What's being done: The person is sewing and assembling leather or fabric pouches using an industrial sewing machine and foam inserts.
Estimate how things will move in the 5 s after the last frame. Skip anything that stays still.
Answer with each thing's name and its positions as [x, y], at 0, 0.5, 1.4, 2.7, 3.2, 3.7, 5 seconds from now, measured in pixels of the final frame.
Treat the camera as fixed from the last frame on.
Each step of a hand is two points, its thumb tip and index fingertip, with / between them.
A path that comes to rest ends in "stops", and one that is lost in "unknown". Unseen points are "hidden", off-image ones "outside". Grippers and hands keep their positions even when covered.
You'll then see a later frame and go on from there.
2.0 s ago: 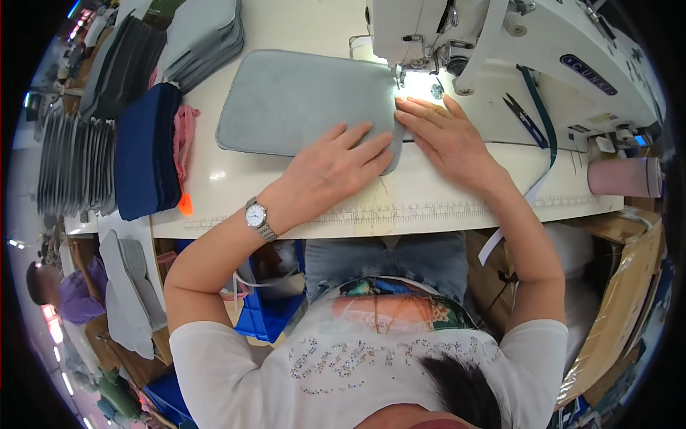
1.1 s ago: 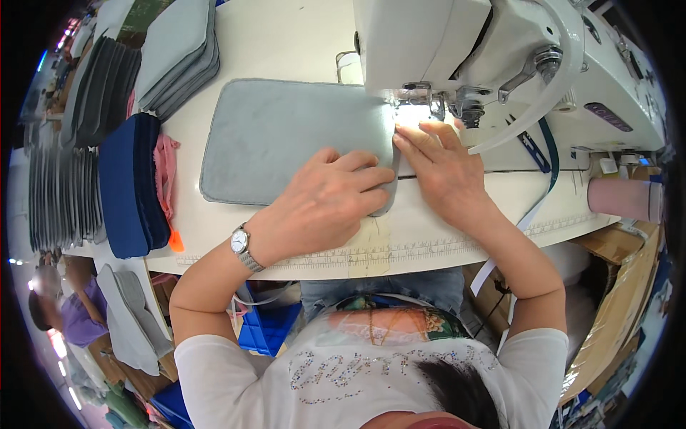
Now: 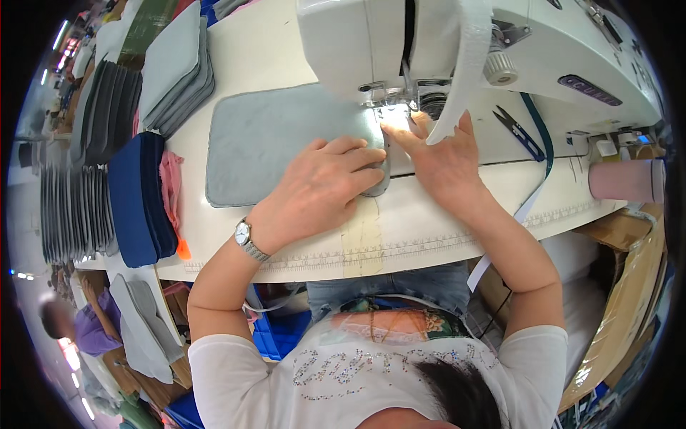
stitched gray and navy pouch panel: [294, 144] [300, 142] [296, 140] [293, 130] [293, 117] [295, 112] [281, 115]
left hand: [346, 192]/[376, 176] [225, 134]/[209, 109] [232, 149]/[207, 101] [231, 136]/[210, 91] [234, 126]/[217, 83] [234, 118]/[219, 77] [229, 147]/[229, 119]
right hand: [415, 140]/[395, 131] [404, 158]/[388, 144] [386, 176]/[387, 142] [408, 162]/[394, 155] [417, 144]/[390, 135] [414, 149]/[389, 138] [418, 137]/[394, 123]

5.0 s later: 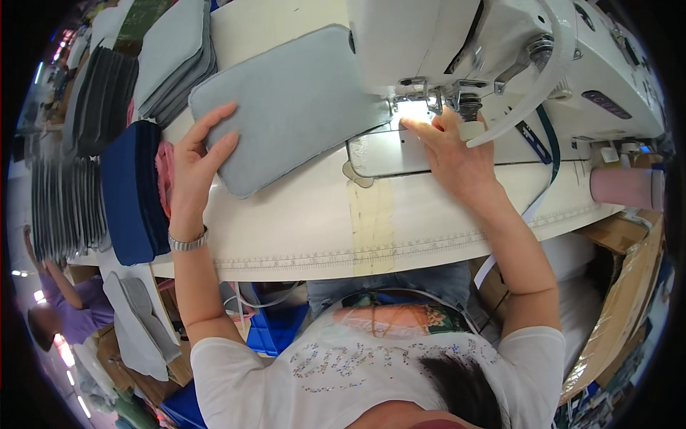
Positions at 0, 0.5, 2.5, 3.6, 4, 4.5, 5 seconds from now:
stitched gray and navy pouch panel: [287, 107] [297, 110] [324, 165] [185, 202] [175, 187] [163, 43] [167, 40]
left hand: [233, 139]/[232, 109] [197, 109]/[194, 80] [342, 182]/[346, 135] [166, 257]/[152, 233] [137, 253]/[132, 232] [158, 83]/[160, 59] [162, 152]/[163, 125]
right hand: [428, 135]/[405, 120] [434, 138]/[429, 135] [438, 154]/[430, 150] [491, 208]/[487, 201] [474, 187]/[471, 180] [482, 191]/[478, 183] [483, 238]/[480, 218]

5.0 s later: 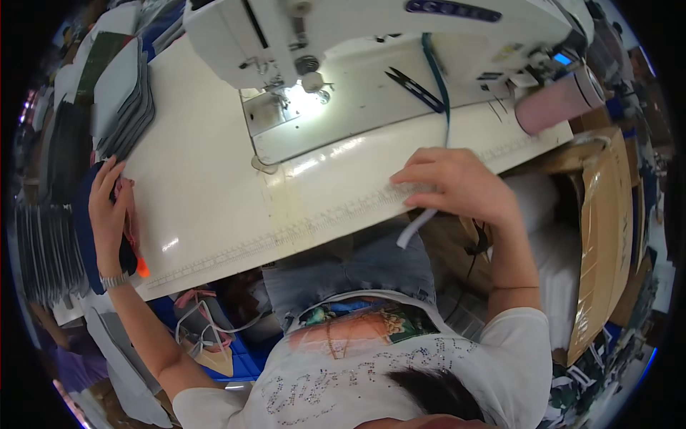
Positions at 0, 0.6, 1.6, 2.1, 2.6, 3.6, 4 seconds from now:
gray fabric piece: [107, 349] [107, 349] [107, 349] [116, 350] [95, 363] [92, 230] [91, 237]
navy fabric piece: [86, 225] [86, 225] [86, 225] [86, 225] [86, 225] [86, 225] [112, 223]
left hand: [122, 183]/[121, 159] [116, 255]/[114, 234] [97, 243]/[95, 243] [121, 329]/[117, 340] [88, 360]/[85, 361] [110, 204]/[107, 205] [108, 201]/[106, 204]
right hand: [413, 201]/[403, 182] [437, 114]/[434, 94] [456, 108]/[450, 95] [403, 124]/[394, 114] [397, 124]/[388, 114] [399, 140]/[389, 131] [401, 144]/[389, 135]

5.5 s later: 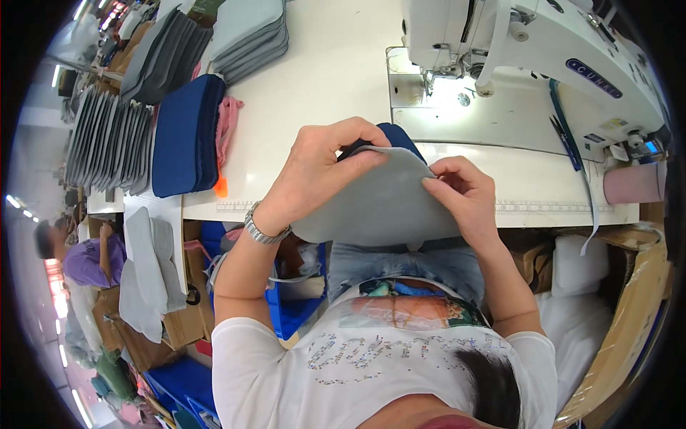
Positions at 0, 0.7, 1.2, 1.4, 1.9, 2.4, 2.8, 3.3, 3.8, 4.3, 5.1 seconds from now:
gray fabric piece: [375, 202] [375, 202] [376, 204] [377, 203] [382, 204] [391, 213] [381, 205] [376, 167] [378, 148] [382, 150] [382, 152]
navy fabric piece: [394, 137] [390, 139] [384, 144] [390, 139] [382, 136] hidden hidden hidden [427, 200] [434, 222] [428, 210]
left hand: [377, 158]/[379, 151] [379, 156]/[375, 151] [374, 159]/[374, 152] [372, 160]/[374, 149] [371, 155]/[370, 151] [373, 144]/[356, 140] [371, 107]/[354, 105] [421, 108]/[420, 108] [416, 87]/[412, 81] [420, 82]/[412, 72] [394, 218]/[409, 212]
right hand: [424, 182]/[426, 170] [429, 190]/[433, 188] [430, 193]/[434, 189] [434, 191]/[438, 184] [437, 194]/[442, 181] [440, 190]/[438, 150] [443, 184]/[428, 169] [437, 175]/[429, 161] [437, 155]/[429, 144] [445, 143]/[431, 135] [448, 236]/[443, 232]

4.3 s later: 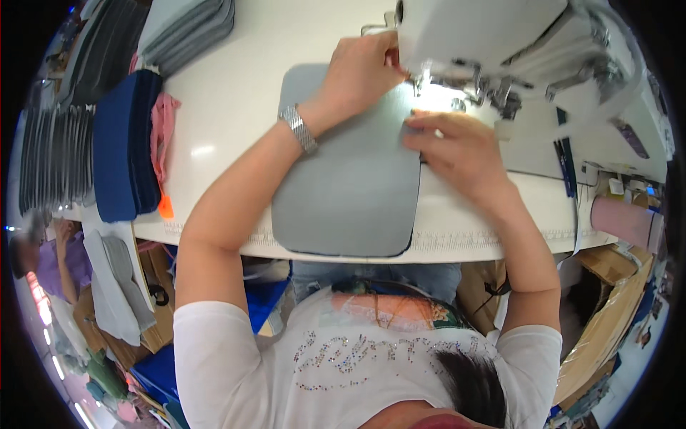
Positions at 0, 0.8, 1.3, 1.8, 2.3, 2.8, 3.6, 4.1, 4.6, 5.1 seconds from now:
gray fabric piece: [348, 163] [347, 165] [349, 166] [347, 165] [350, 166] [350, 166] [351, 132] [352, 107] [345, 63] [323, 59]
left hand: [404, 71]/[394, 56] [362, 243]/[380, 240] [369, 245]/[384, 244] [369, 247]/[383, 246] [377, 237]/[390, 232] [390, 186]/[393, 169] [396, 180]/[410, 145] [375, 210]/[397, 200] [365, 142]/[396, 141] [380, 124]/[404, 111]
right hand: [427, 151]/[411, 140] [421, 259]/[417, 257] [421, 258]/[416, 253] [416, 245]/[407, 235] [417, 243]/[417, 239] [419, 264]/[419, 260] [429, 221]/[424, 212] [433, 218]/[423, 199] [432, 158]/[426, 143] [426, 135]/[420, 123]

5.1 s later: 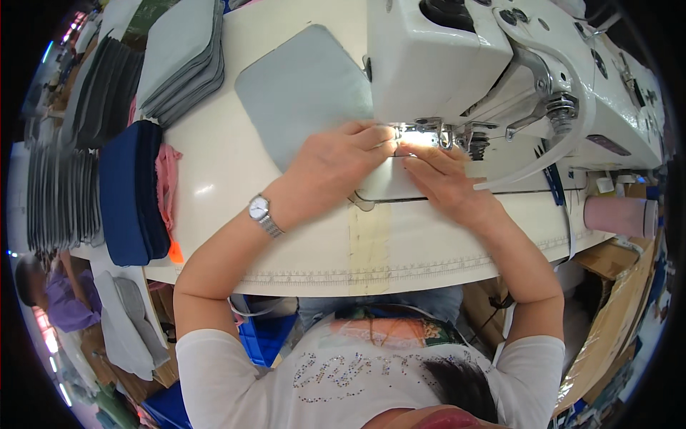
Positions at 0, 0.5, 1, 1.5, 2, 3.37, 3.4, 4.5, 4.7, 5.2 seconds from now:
gray fabric piece: [311, 105] [288, 145] [322, 121] [324, 106] [329, 98] [297, 149] [300, 152] [320, 179] stops
left hand: [369, 162]/[390, 148] [391, 170]/[400, 141] [417, 149]/[407, 140] [425, 138]/[420, 120] [421, 127]/[414, 106] [341, 125]/[343, 99] [333, 134]/[334, 105] [361, 236]/[382, 224] [360, 239]/[382, 226] [364, 245]/[379, 233]
right hand: [413, 167]/[406, 157] [422, 158]/[416, 146] [437, 140]/[432, 133] unknown

